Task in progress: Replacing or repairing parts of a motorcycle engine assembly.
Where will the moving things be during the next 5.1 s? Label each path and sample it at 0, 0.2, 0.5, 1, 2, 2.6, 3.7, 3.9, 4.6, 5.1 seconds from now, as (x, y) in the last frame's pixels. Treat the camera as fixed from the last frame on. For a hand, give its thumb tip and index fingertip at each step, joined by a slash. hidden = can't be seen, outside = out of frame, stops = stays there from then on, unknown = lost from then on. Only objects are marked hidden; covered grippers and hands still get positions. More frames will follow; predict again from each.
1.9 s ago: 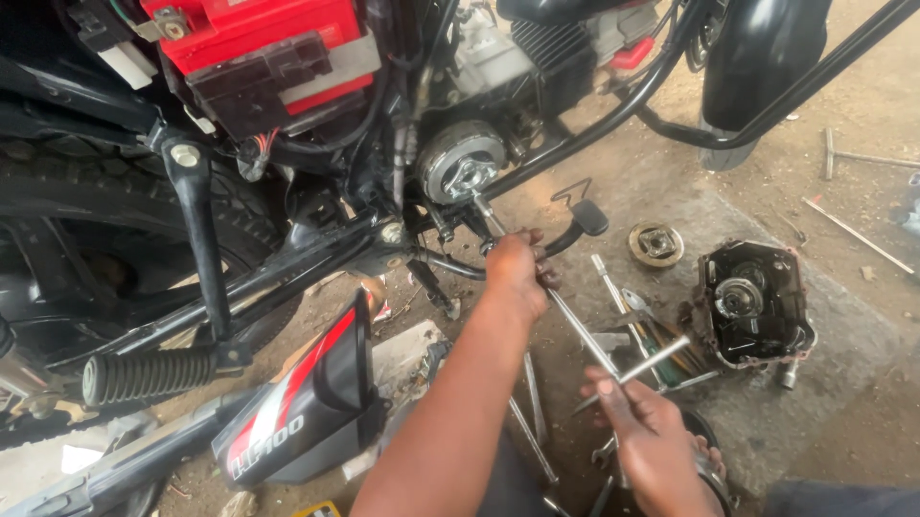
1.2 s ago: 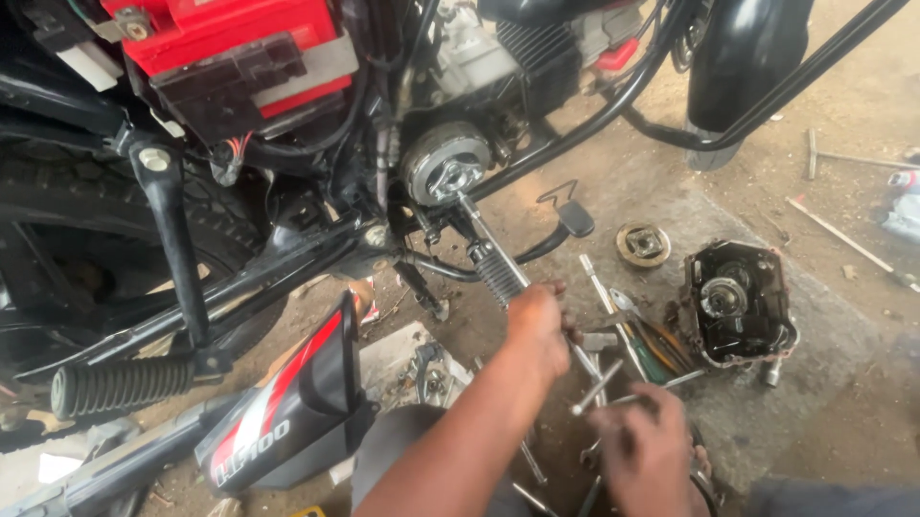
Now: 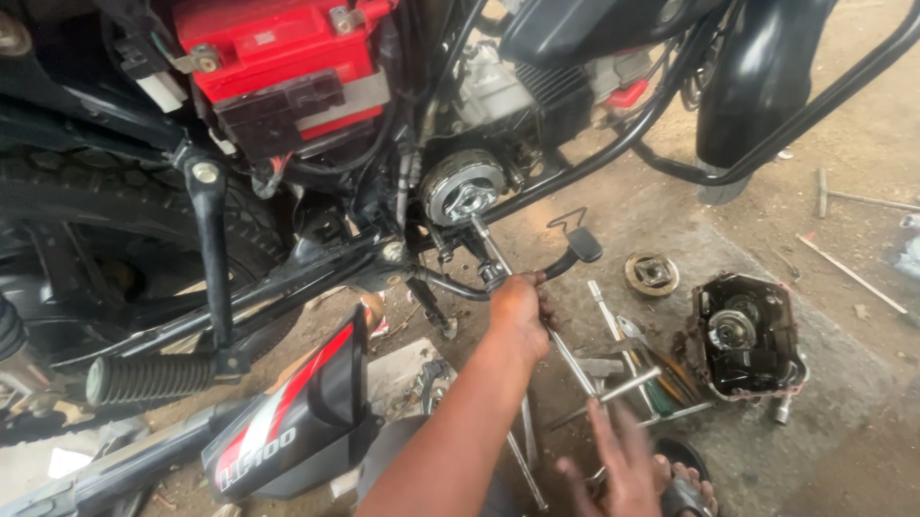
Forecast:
long chrome T-handle socket wrench: (555, 339) (556, 336) (552, 340) (553, 331) (554, 330) (561, 331) (552, 299) (560, 321) (553, 316) (550, 318)
left hand: (531, 279)/(542, 276) (534, 281)/(546, 277) (532, 271)/(534, 277) (520, 264)/(528, 263) (515, 256)/(524, 252) (523, 245)/(540, 246) (560, 276)/(574, 283) (549, 269)/(559, 275) (534, 254)/(542, 257) (529, 248)/(541, 253)
right hand: (560, 467)/(598, 405) (596, 422)/(601, 391) unknown

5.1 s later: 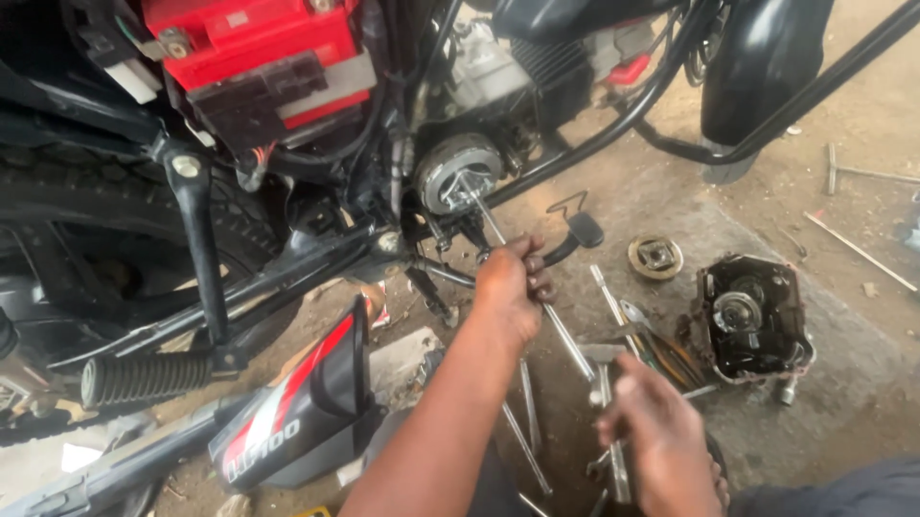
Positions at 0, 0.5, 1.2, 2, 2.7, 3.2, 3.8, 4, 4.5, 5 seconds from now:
long chrome T-handle socket wrench: (546, 307) (546, 299) (548, 296) (526, 281) (529, 289) (541, 300) (538, 296) (540, 304) (538, 310) (536, 302)
left hand: (524, 236)/(536, 241) (520, 226)/(532, 232) (522, 232)/(535, 232) (485, 197)/(497, 197) (502, 213)/(517, 229) (510, 215)/(518, 221) (510, 225)/(518, 229) (509, 222)/(518, 223) (506, 219)/(517, 220) (497, 213)/(509, 216)
right hand: (606, 397)/(616, 362) (599, 374)/(585, 386) (601, 365)/(587, 344) (568, 352)/(563, 309) (607, 309)/(542, 330) (603, 332)/(629, 313) (576, 384)/(649, 320) (537, 389)/(569, 314) (534, 374)/(586, 305) (568, 388)/(566, 370)

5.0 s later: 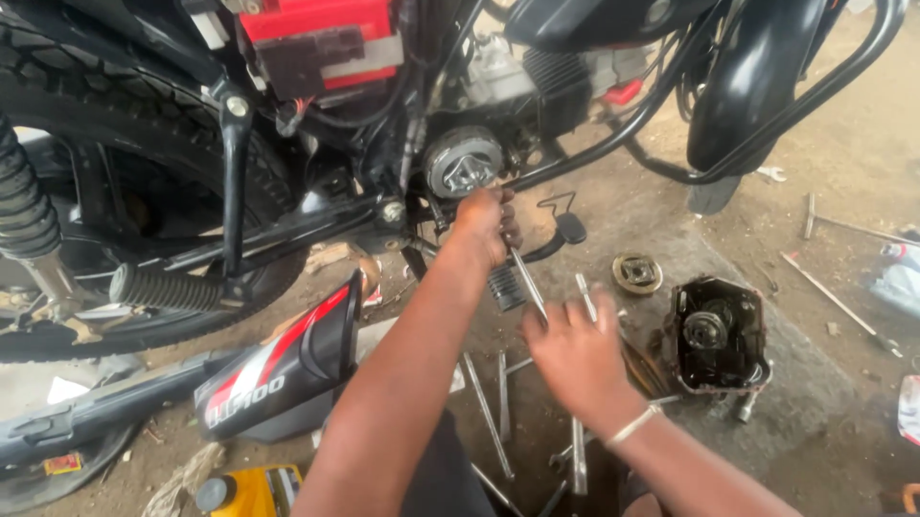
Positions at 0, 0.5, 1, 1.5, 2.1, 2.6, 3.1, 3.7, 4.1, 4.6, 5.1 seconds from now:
long chrome T-handle socket wrench: (522, 270) (521, 269) (520, 277) (519, 283) (518, 288) (530, 302) (524, 284) (519, 288) (517, 296) stops
left hand: (498, 192)/(508, 195) (495, 191)/(508, 194) (496, 199)/(506, 200) (502, 210)/(505, 210) (517, 252)/(526, 259) (520, 250)/(524, 251) (514, 237)/(526, 239) (503, 228)/(511, 230) stops
right hand: (540, 345)/(540, 326) (513, 326)/(558, 348) (520, 326)/(556, 355) (540, 352)/(540, 301) (558, 307)/(516, 338) (625, 404)/(609, 392) (578, 369)/(577, 351) (566, 333)/(617, 321) (583, 316)/(549, 326) (542, 351)/(595, 320) (532, 349)/(598, 298)

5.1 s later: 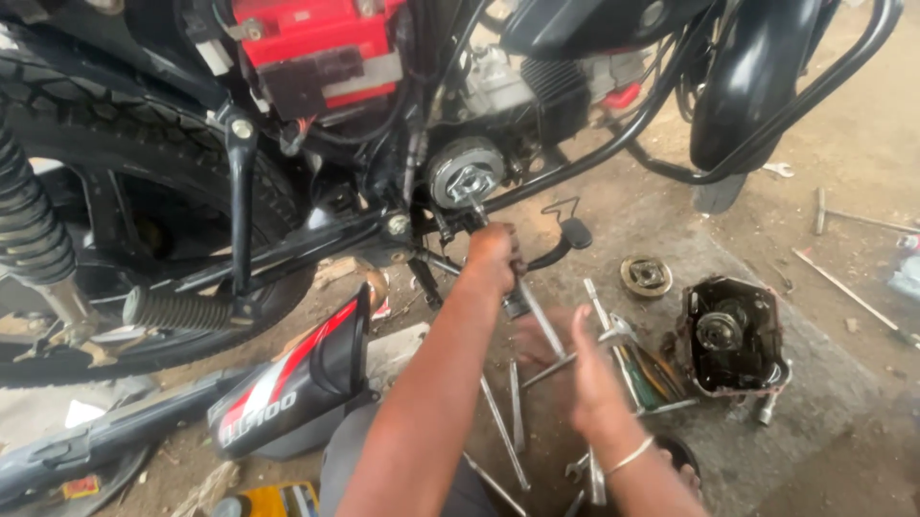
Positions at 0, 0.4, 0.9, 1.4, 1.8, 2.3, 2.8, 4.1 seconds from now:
long chrome T-handle socket wrench: (526, 293) (533, 288) (520, 287) (520, 280) (520, 280) (526, 266) (515, 267) (524, 287)
left hand: (505, 223)/(515, 222) (503, 203)/(516, 220) (438, 157)/(475, 175) (440, 156)/(455, 174) (433, 165)/(482, 178) (483, 190)/(496, 179) (467, 195)/(487, 192) (433, 184)/(481, 182)
right hand: (542, 339)/(603, 285) (567, 357)/(565, 348) (555, 362)/(553, 359) (559, 366)/(554, 356) (562, 360)/(557, 351) (563, 357)/(561, 351) (557, 342)/(553, 338) (565, 382)/(556, 363)

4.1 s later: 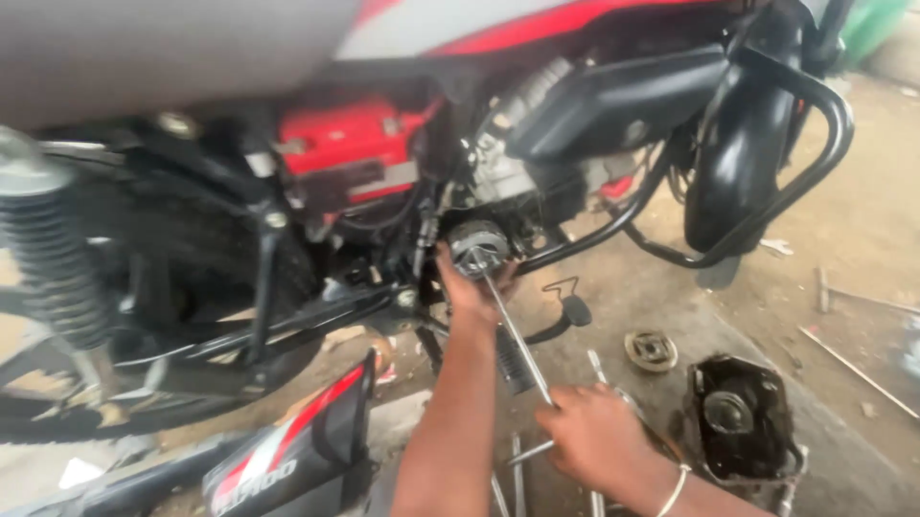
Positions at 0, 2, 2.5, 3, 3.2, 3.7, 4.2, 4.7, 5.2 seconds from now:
long chrome T-handle socket wrench: (520, 345) (514, 354) (518, 353) (516, 368) (518, 366) (510, 355) (518, 352) (519, 355) (510, 362)
left hand: (439, 243)/(484, 241) (497, 292)/(503, 297) (495, 292)/(502, 296) (489, 285)/(496, 291) (485, 283)/(491, 289) (481, 272)/(482, 279) (482, 271)/(485, 272) (477, 264)/(477, 266) (512, 329)/(522, 335)

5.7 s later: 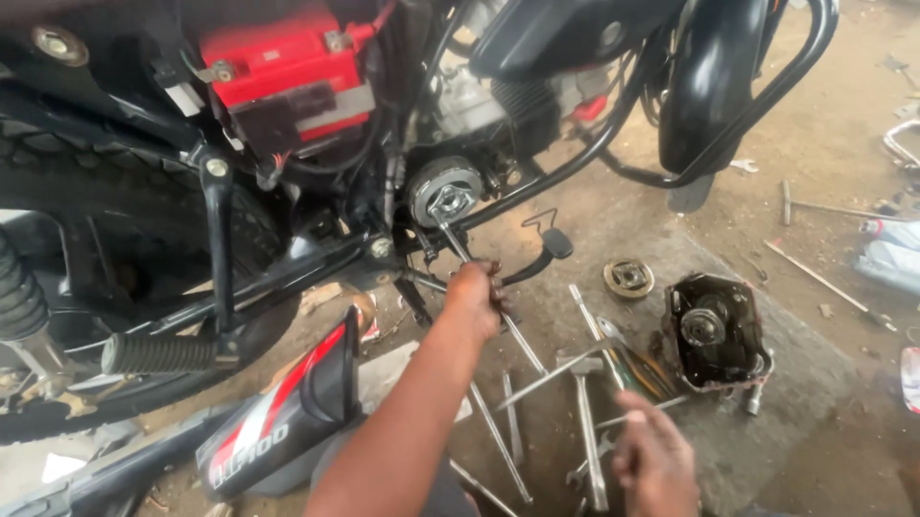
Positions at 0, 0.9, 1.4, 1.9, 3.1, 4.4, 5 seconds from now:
long chrome T-handle socket wrench: (505, 316) (508, 316) (512, 313) (518, 316) (498, 309) (510, 327) (547, 320)
left hand: (489, 271)/(498, 271) (485, 254)/(495, 254) (485, 254)/(494, 254) (467, 239)/(469, 239) (424, 218)/(466, 230) (443, 196)/(480, 211) (505, 243)/(516, 238)
right hand: (641, 421)/(625, 404) (580, 420)/(551, 404) (524, 373)/(544, 336) (526, 375)/(529, 377) (563, 400)/(549, 371) (558, 418)/(550, 390) (602, 407)/(586, 375)

